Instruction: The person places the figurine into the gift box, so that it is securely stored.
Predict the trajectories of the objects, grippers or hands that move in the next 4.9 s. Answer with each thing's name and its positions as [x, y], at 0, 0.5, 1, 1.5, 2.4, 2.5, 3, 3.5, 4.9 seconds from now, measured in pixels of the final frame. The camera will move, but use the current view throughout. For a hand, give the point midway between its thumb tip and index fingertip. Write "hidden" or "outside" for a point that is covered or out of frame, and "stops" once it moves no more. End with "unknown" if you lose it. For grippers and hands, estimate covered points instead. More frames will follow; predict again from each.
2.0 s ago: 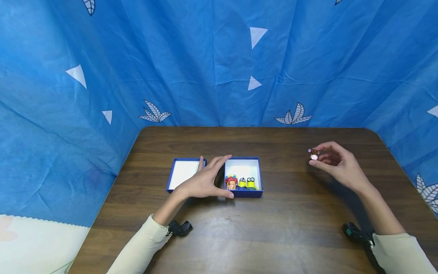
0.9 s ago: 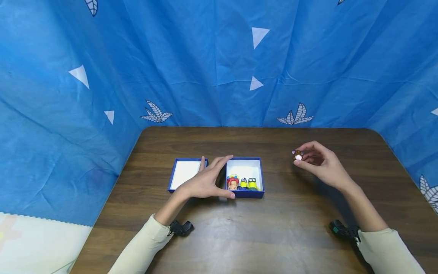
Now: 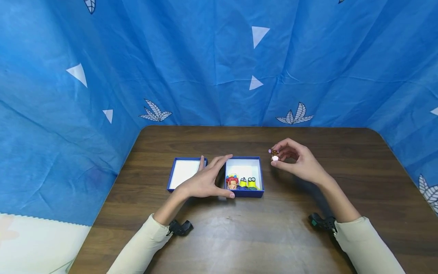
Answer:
small brown and white figurine: [275, 155] [262, 158] [250, 163] [247, 165] [246, 170] [246, 171] [246, 171] hidden [247, 173]
left hand: [233, 175] [233, 175] [233, 175] [233, 175] [233, 175] [232, 175] [233, 175] [219, 174] [176, 175]
right hand: [274, 158] [260, 160] [249, 166] [246, 168] [246, 173] [246, 173] [245, 171] [230, 164] [197, 176]

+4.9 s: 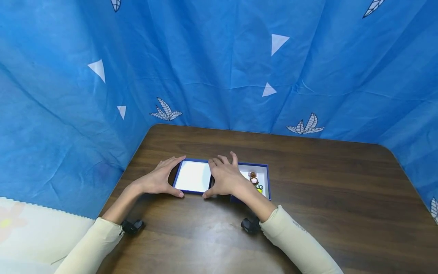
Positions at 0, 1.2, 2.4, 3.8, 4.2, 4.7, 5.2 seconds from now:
blue gift box lid with white interior: [193, 177] [197, 174] [233, 176] [262, 182] [265, 179] [267, 174] [263, 172]
left hand: [183, 176] [182, 173] [219, 175] [241, 178] [242, 173] [239, 176] [236, 171]
right hand: [204, 178] [211, 173] [251, 177] [278, 188] [281, 177] stops

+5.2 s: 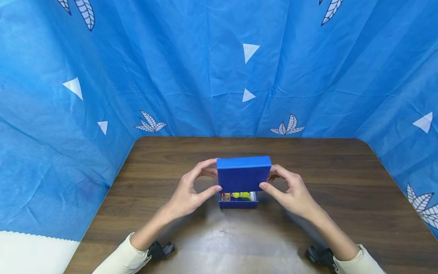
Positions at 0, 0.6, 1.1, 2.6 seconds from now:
blue gift box lid with white interior: [244, 174] [244, 170] [241, 172] [239, 182]
left hand: [218, 176] [218, 172] [220, 178] [221, 186]
right hand: [262, 182] [269, 170] [263, 178] [251, 186]

